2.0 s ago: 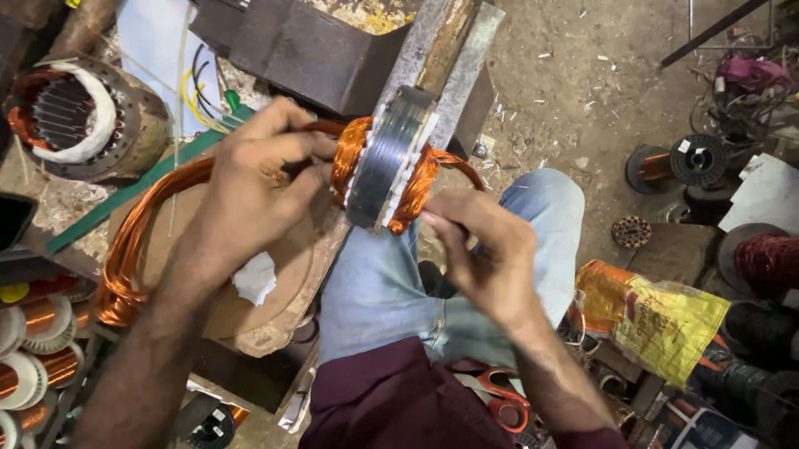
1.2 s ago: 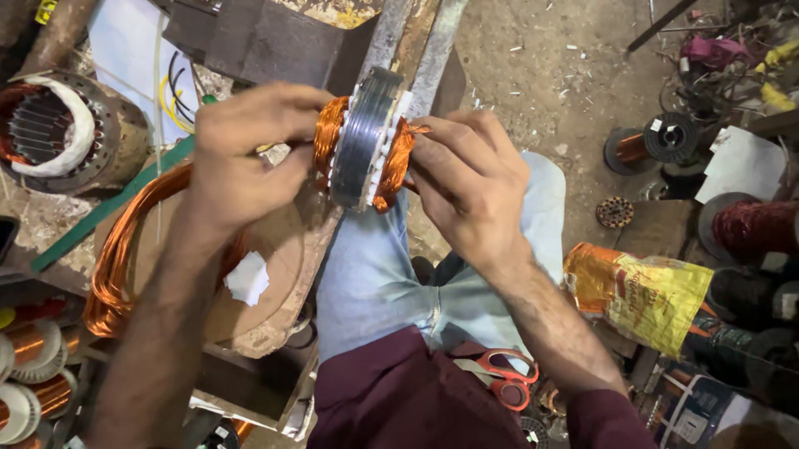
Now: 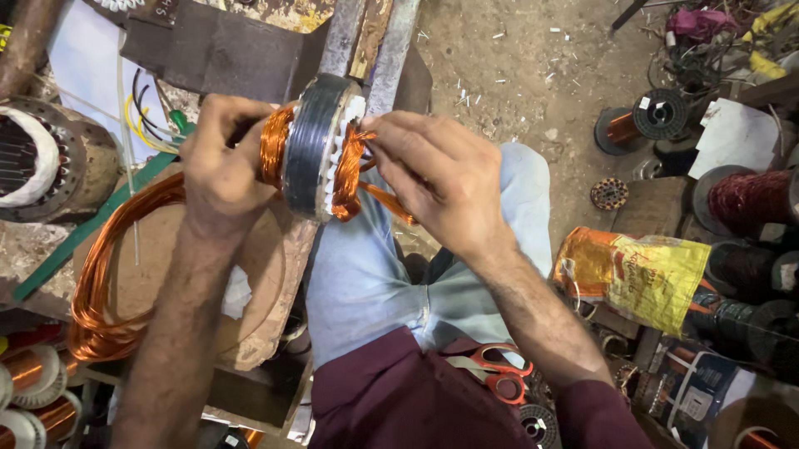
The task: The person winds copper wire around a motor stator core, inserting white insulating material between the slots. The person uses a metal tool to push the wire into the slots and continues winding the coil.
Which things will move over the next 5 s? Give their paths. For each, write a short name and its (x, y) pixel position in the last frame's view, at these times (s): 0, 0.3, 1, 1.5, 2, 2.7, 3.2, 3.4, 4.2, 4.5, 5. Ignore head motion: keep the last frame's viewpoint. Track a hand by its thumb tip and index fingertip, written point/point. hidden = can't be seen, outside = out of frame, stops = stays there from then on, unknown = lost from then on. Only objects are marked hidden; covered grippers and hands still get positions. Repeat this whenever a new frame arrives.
steel stator core with copper windings: (315, 147) (315, 147) (315, 147) (315, 147) (301, 163) (308, 162) (311, 156) (327, 153) stops
small copper wire coil: (387, 200) (397, 204) (387, 155) (409, 176) (395, 194) (397, 182) (377, 141) (369, 130) (374, 139) (380, 146) (378, 147)
left hand: (305, 126)/(291, 107) (303, 126)/(301, 106) (316, 142)/(301, 145) (304, 163)/(302, 139) (367, 205)/(255, 179) (340, 178)/(257, 188) (304, 218)/(253, 161) (244, 187)/(281, 161) (296, 178)/(283, 171) (269, 175)/(258, 172) (302, 185)/(309, 167)
right hand: (378, 158)/(371, 127) (381, 130)/(385, 112) (390, 198)/(404, 159) (464, 258)/(450, 218) (470, 197)/(452, 100) (487, 187)/(403, 172) (357, 171)/(374, 142) (359, 167)/(363, 132) (371, 177)/(363, 153) (372, 193)/(373, 172) (373, 199)/(378, 172)

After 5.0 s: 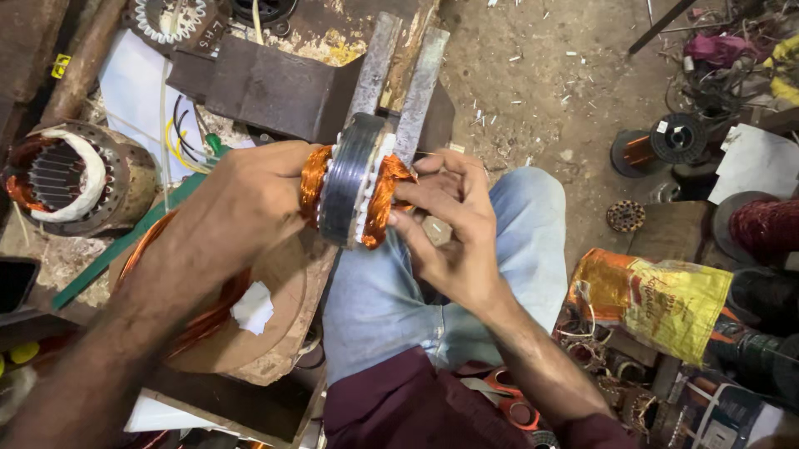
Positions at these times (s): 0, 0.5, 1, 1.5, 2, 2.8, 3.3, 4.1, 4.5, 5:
small white insulation strip: hidden hidden hidden hidden (228, 332) (320, 309) (342, 310) (389, 221) hidden hidden
left hand: (327, 206)/(334, 189) (324, 204)/(335, 163) (298, 204)/(306, 179) (280, 235)/(289, 208) (234, 359)/(215, 334) (303, 313)/(298, 302) (318, 314)/(325, 305) (297, 187)/(289, 156) (311, 194)/(307, 177) (301, 181)/(307, 159)
right hand: (394, 221)/(400, 195) (394, 224)/(397, 197) (397, 221)/(394, 195) (399, 235)/(394, 219) (278, 331)/(242, 326) (324, 314)/(317, 300) (356, 311)/(349, 300) (394, 231)/(391, 213) (396, 235)/(394, 214) (424, 238)/(470, 151)

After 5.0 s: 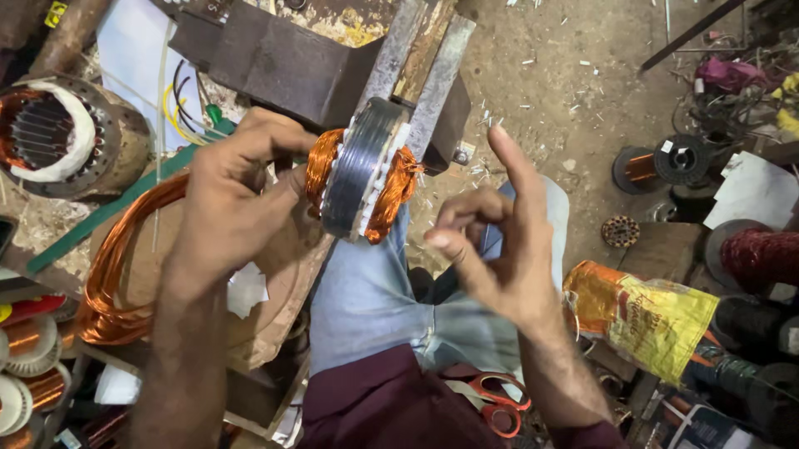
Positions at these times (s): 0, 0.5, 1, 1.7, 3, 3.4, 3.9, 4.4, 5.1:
left hand: (316, 170)/(325, 148) (343, 190)/(369, 171) (347, 180)/(352, 159) (350, 170)/(363, 142) (365, 158)/(358, 121) (380, 176)/(377, 137) (365, 147)/(352, 120) (290, 170)/(279, 148) (233, 335)/(207, 310)
right hand: (440, 241)/(497, 155) (434, 230)/(447, 218) (422, 198)/(418, 174) (413, 187)/(416, 164) (427, 176)/(430, 150) (429, 173)/(424, 152) (420, 172)/(426, 160) (444, 212)/(466, 186) (280, 312)/(254, 311)

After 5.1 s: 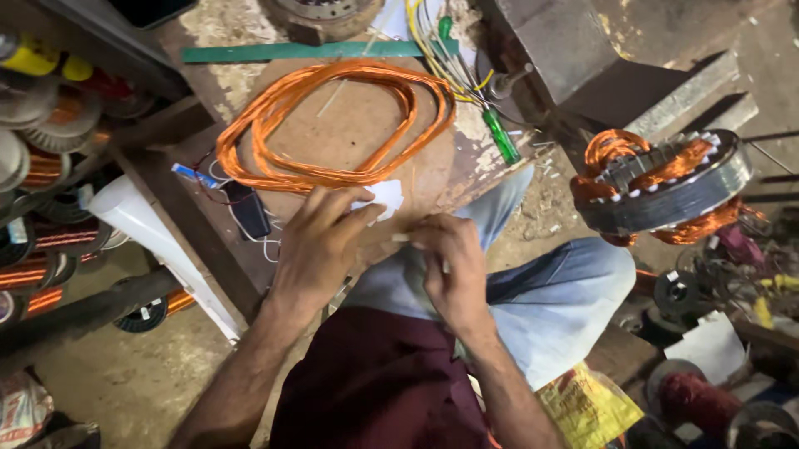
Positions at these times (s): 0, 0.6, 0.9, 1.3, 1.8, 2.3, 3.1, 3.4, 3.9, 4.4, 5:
steel stator core with copper windings: (662, 187) (662, 187) (662, 187) (662, 187) (662, 187) (662, 187) (696, 211) (724, 212) (710, 248) (694, 232) (699, 233)
small white insulation strip: (401, 237) (487, 281) (520, 294) (574, 313) (737, 227) hidden hidden hidden hidden hidden hidden
metal vise handle: hidden hidden (662, 229) (662, 229) hidden hidden (619, 210) (756, 244) (716, 265) (713, 270) (707, 270)
left hand: (387, 244)/(385, 207) (473, 266)/(492, 267) (503, 282)/(522, 281) (545, 293)/(570, 302) (678, 210)/(744, 153) (649, 219)/(676, 176) (666, 262)/(676, 163) (681, 264)/(700, 214) (741, 227)/(693, 246) (730, 217)/(694, 229) (752, 232)/(720, 234)
right hand: (426, 250)/(420, 237) (490, 287)/(495, 279) (531, 306)/(537, 296) (583, 324)/(590, 317) (713, 242)/(744, 236) (711, 228)/(724, 217) (689, 191)/(656, 182) outside (659, 245)/(760, 270) (644, 233)/(774, 263) (641, 226)/(758, 255)

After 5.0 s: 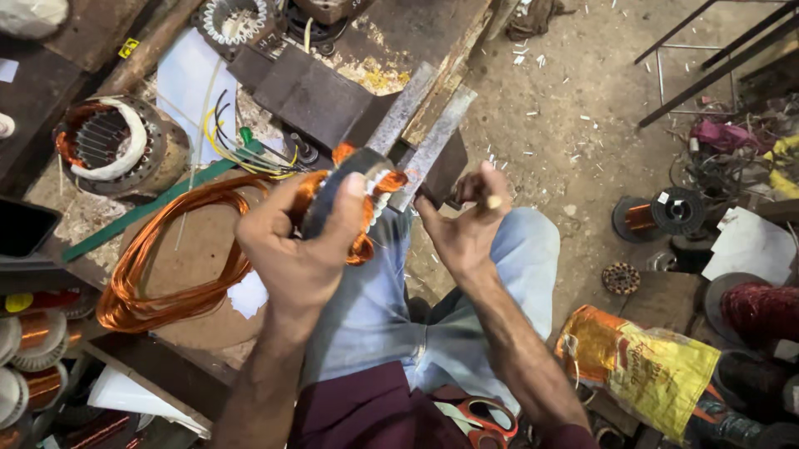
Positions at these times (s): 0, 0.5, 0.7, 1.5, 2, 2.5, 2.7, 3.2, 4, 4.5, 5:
steel stator core with copper windings: (347, 202) (356, 193) (357, 183) (369, 199) (356, 180) (372, 168) stops
metal vise handle: (482, 200) (473, 177) (474, 168) (465, 224) (465, 199) hidden hidden hidden hidden hidden hidden
left hand: (354, 185)/(352, 196) (378, 180)/(363, 183) (379, 177)/(361, 179) (384, 183)/(358, 172) (358, 170)/(332, 149) (318, 188)/(318, 168) (331, 198)/(310, 155) (374, 235)/(323, 166) (362, 227)/(291, 223) (331, 225)/(276, 179) (203, 217)/(197, 187)
right hand: (420, 196)/(478, 172) (514, 103)/(531, 80) (491, 118)/(512, 96) (448, 170)/(456, 174) (429, 150)/(432, 160) (443, 212)/(445, 181) (415, 231)/(422, 200) (417, 214)/(425, 203) (389, 229)/(409, 219) (401, 234)/(406, 227) (421, 249)/(428, 234)

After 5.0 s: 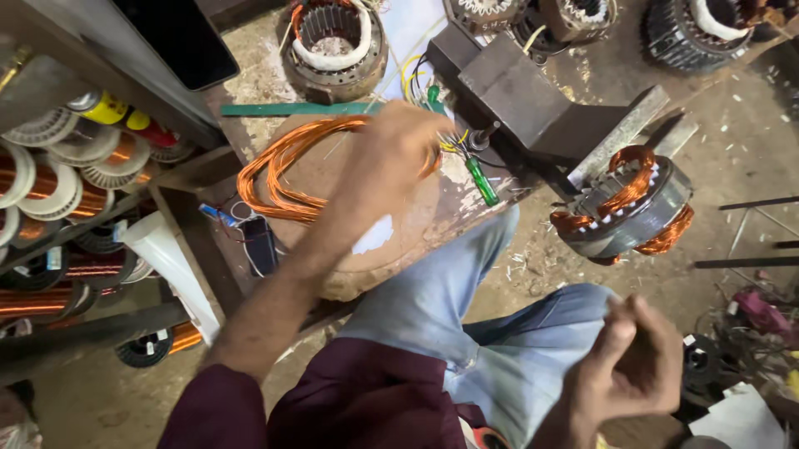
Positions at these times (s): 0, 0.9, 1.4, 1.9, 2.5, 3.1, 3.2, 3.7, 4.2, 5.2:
long copper wire loop: (327, 162) (429, 162) (533, 416) (564, 364) (543, 306) (579, 318) (577, 327) (633, 345) (624, 308) (692, 345)
left hand: (429, 153)/(451, 128) (377, 185)/(411, 169) (497, 313)/(523, 302) (526, 294)/(526, 280) (464, 242)/(461, 267) (512, 273)/(508, 297) (514, 278)/(508, 303) (546, 294)/(544, 322) (590, 256)/(574, 209) (582, 226)/(591, 232)
right hand: (624, 312)/(632, 302) (480, 307)/(530, 278) outside (654, 434)/(629, 437) (664, 367)/(619, 332) (552, 396)/(540, 392) (585, 393)/(574, 392) (544, 373)/(608, 325) (590, 325)/(623, 312) (604, 284)/(654, 263)

